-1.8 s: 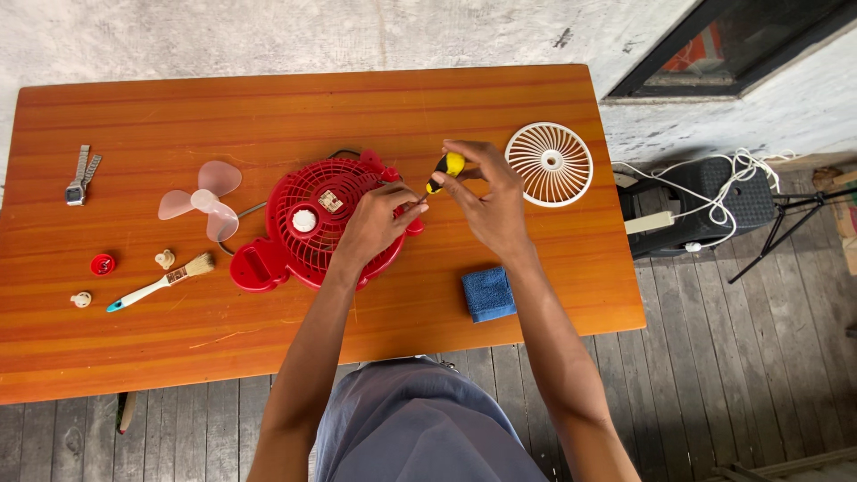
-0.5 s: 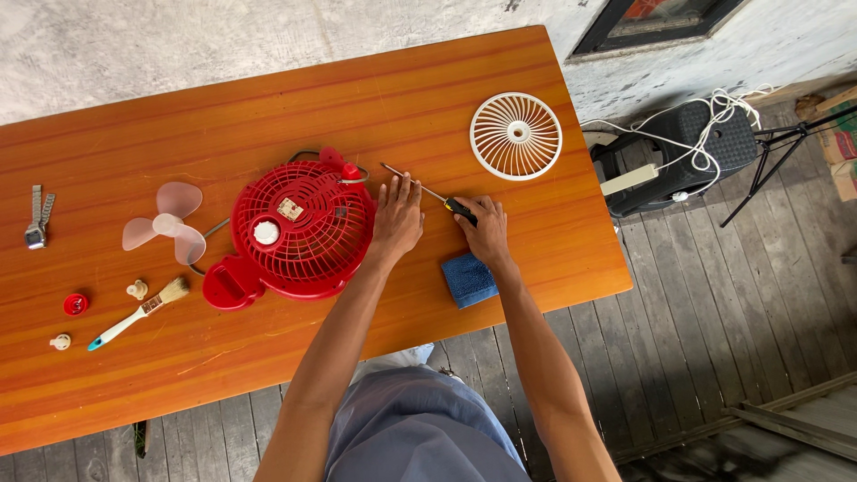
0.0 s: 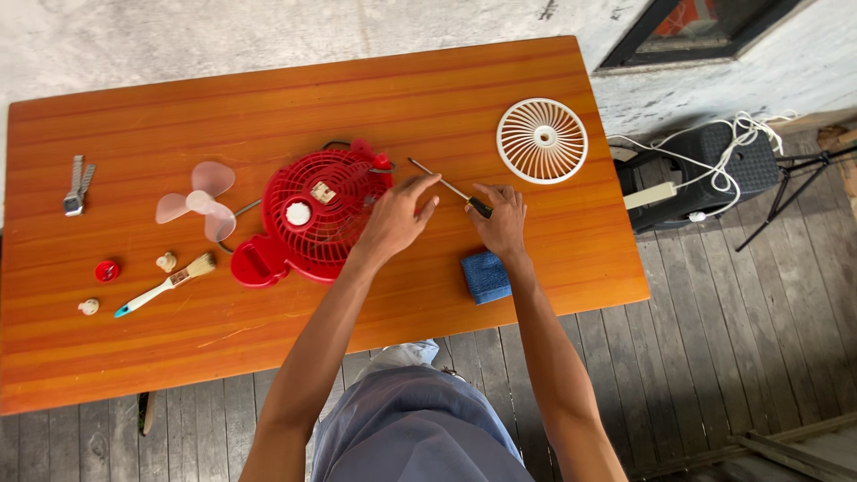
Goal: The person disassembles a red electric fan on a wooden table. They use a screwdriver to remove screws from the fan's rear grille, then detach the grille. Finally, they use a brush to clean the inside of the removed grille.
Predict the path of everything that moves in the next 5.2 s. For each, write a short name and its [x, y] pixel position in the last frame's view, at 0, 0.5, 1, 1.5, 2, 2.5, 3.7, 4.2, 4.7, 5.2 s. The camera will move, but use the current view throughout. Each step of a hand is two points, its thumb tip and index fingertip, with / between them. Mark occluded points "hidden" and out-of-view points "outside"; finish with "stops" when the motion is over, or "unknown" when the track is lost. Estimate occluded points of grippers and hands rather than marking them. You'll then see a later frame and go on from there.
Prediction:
red fan rear grille with white knob: [328, 212] [328, 212] [328, 210] [331, 214] [324, 214] [319, 212] [346, 197] [340, 195] [342, 190] [333, 207]
red spoked fan front frame: hidden hidden [324, 235] [327, 237] [321, 238] [311, 238] [328, 240] [276, 260] [171, 269] [144, 233]
left hand: [435, 200]/[437, 177] [258, 218]/[251, 203] [270, 287]/[237, 244] [271, 288]/[244, 247] [266, 285]/[237, 247] [261, 285]/[227, 244] [231, 269]/[234, 259] [150, 292]/[162, 279] [44, 345]/[52, 327] [50, 336]/[64, 323]
right hand: [468, 209]/[477, 184] [389, 224]/[393, 194] [389, 224]/[385, 190] [382, 232]/[384, 187] [383, 233]/[377, 190] [413, 200]/[408, 183] [418, 205]/[410, 200] [415, 200]/[405, 197] [418, 199]/[409, 195] [408, 212]/[402, 212]

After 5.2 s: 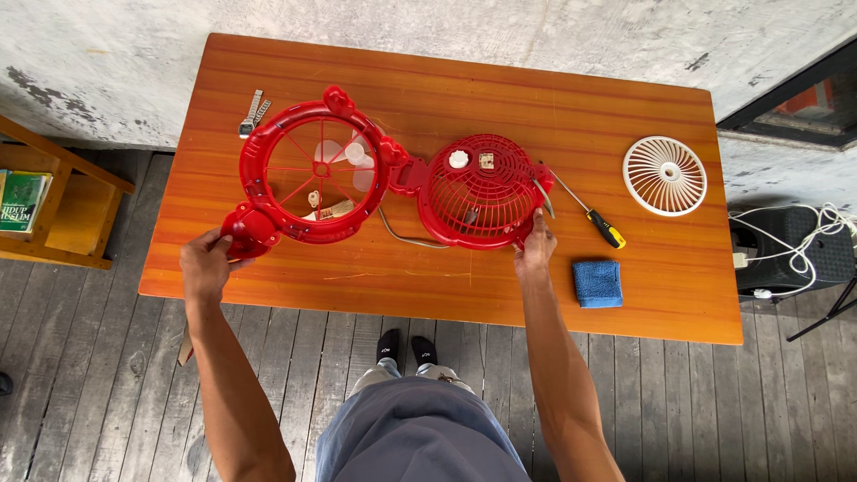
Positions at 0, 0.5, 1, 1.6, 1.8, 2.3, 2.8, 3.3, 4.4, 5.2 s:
red spoked fan front frame: [320, 170] [355, 168] [370, 167] [375, 170] [392, 186] [412, 197] [328, 170] [213, 189] [339, 141] [383, 135]
white brush with teal tip: [321, 214] [321, 214] [321, 214] [321, 214] [321, 214] [321, 214] [321, 214] [203, 187] [98, 152] outside
left hand: [227, 235]/[235, 228] [261, 224]/[271, 218] [278, 214]/[287, 206] [273, 208]/[282, 199] [276, 198]/[287, 192] [266, 156]/[301, 163] [231, 178]/[263, 185] [109, 227]/[154, 220] [240, 167]/[285, 168] [296, 171]/[331, 169]
right hand: [540, 212]/[529, 211] [530, 226]/[521, 226] [516, 235]/[529, 218] [532, 228]/[550, 214] [522, 197]/[533, 188] [486, 198]/[472, 197] [435, 192]/[413, 199] [341, 222]/[332, 205] [434, 161]/[437, 154] [366, 207]/[363, 197]

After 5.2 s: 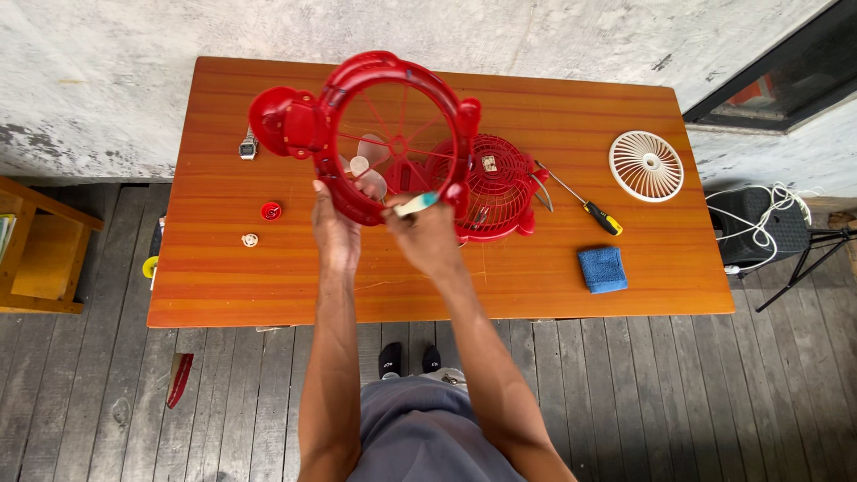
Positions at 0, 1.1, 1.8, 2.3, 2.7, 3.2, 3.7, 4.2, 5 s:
red spoked fan front frame: [396, 142] [428, 174] [449, 198] [444, 233] [441, 248] [443, 257] [432, 259] [424, 266] [430, 274]
white brush with teal tip: [410, 206] [405, 218] [434, 211] [466, 200] [480, 203] [458, 211] [496, 198] [480, 211] [473, 207]
left hand: [314, 185]/[345, 180] [342, 189]/[371, 200] [366, 198]/[395, 202] [365, 198]/[392, 218] [370, 197]/[392, 218] [386, 200]/[403, 223] [379, 199]/[392, 226] [386, 206]/[395, 230] [388, 206]/[397, 228]
right hand: [391, 213]/[386, 204] [378, 218]/[374, 206] [409, 193]/[410, 174] [437, 178]/[438, 164] [448, 184]/[446, 171] [423, 196]/[425, 183] [463, 178]/[464, 164] [448, 181]/[440, 171] [436, 177]/[434, 170]

